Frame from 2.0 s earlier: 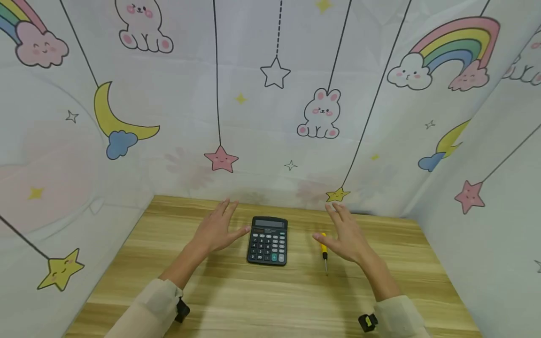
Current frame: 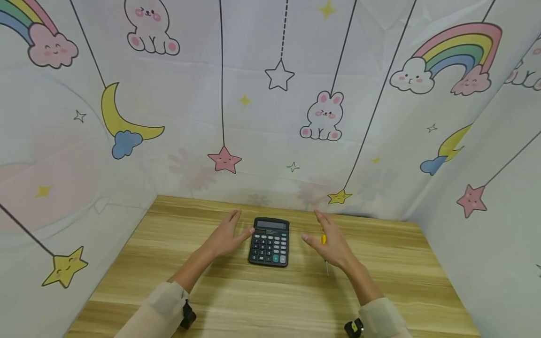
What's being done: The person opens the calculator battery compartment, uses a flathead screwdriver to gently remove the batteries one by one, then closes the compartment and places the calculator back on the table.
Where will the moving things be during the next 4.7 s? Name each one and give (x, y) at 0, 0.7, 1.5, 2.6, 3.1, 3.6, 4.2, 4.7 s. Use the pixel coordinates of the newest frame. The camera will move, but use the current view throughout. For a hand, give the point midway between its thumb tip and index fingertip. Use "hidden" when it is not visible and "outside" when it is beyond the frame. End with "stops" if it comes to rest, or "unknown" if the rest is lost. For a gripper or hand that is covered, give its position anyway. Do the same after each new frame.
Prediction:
left hand: (243, 217) (244, 217) (244, 218) (246, 222) (249, 227) (249, 231) stops
right hand: (303, 221) (299, 222) (296, 223) (286, 232) (282, 233) (284, 236) stops

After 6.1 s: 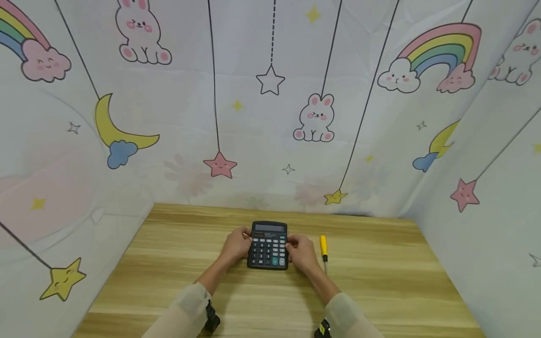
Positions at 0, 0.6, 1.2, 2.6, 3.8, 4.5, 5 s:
black desktop calculator: (268, 245) (268, 244) (272, 236) (281, 228) (283, 226) stops
left hand: (248, 236) (249, 233) (251, 225) (260, 213) stops
right hand: (281, 240) (283, 237) (286, 230) (295, 224) (299, 224) (301, 219) (302, 217)

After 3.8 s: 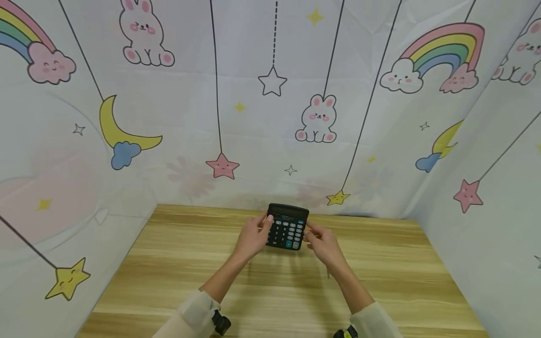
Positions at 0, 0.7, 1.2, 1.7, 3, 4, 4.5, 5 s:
left hand: (266, 213) (263, 212) (263, 212) (264, 213) (265, 218) (263, 224) (262, 226) (263, 230)

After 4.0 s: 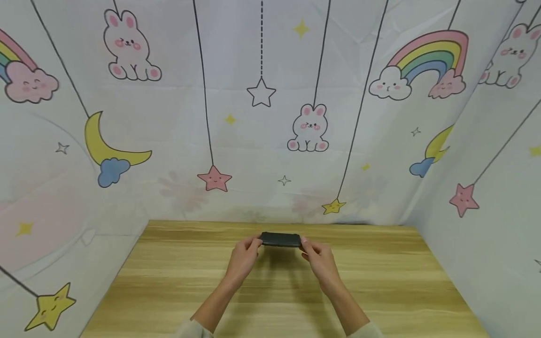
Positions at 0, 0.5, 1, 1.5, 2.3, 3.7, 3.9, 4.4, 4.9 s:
black desktop calculator: (281, 239) (279, 243) (280, 247) (280, 248) (279, 255) (276, 262) stops
left hand: (257, 236) (257, 238) (258, 242) (261, 242) (262, 251) (261, 259) stops
right hand: (295, 238) (293, 239) (292, 241) (291, 245) (290, 253) (286, 260) stops

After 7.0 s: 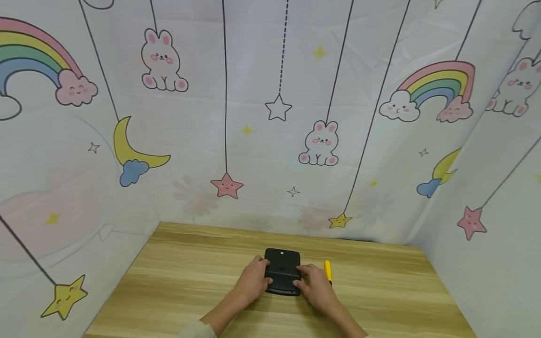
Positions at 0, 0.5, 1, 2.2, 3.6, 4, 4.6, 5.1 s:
left hand: (267, 269) (267, 269) (268, 270) (280, 267) stops
right hand: (289, 273) (290, 273) (291, 273) (278, 268) stops

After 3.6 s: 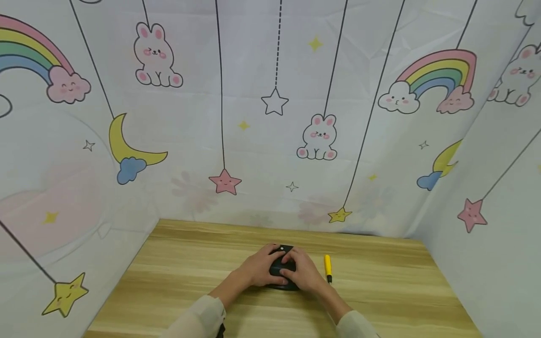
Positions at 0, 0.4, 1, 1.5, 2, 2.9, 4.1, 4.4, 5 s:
black battery cover: (284, 266) (284, 265) (284, 264) (285, 265) (286, 264) (288, 263) (297, 260) (299, 259) (304, 257)
right hand: (276, 265) (277, 264) (277, 263) (277, 263) (277, 262) (277, 262) (288, 259) (290, 258) (295, 258)

